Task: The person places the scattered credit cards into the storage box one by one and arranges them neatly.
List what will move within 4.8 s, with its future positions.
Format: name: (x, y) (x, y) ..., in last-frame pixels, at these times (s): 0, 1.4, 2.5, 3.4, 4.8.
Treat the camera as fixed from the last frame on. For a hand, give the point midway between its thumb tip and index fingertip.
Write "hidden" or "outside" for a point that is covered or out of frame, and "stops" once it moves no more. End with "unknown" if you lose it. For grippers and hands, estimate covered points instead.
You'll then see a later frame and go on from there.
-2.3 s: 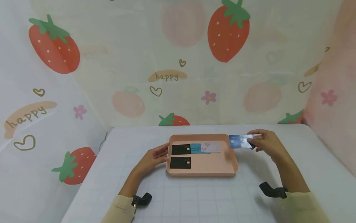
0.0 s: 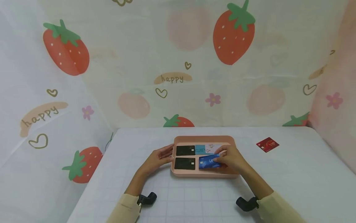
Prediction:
right hand: (210, 154) (206, 155) (208, 152) (224, 138) (257, 138)

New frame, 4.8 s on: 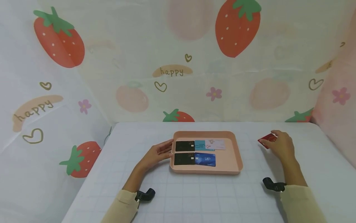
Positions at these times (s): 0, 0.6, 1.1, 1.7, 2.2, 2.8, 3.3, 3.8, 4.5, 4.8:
red VIP credit card: (268, 140) (269, 140) (269, 140) (269, 142) (271, 145) (271, 145) (269, 142) (264, 138) (260, 138) (257, 134)
right hand: (259, 134) (263, 138) (264, 140) (265, 144) (270, 143) (274, 141) (271, 138) (265, 133) (261, 132) (257, 131)

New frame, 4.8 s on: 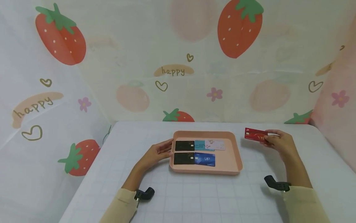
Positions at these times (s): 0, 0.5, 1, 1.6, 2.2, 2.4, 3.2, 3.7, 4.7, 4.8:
red VIP credit card: (256, 135) (252, 135) (240, 141) (229, 147) (221, 154) (218, 155) (217, 156) stops
right hand: (256, 131) (252, 131) (240, 135) (230, 141) (222, 147) (219, 148) (217, 149) stops

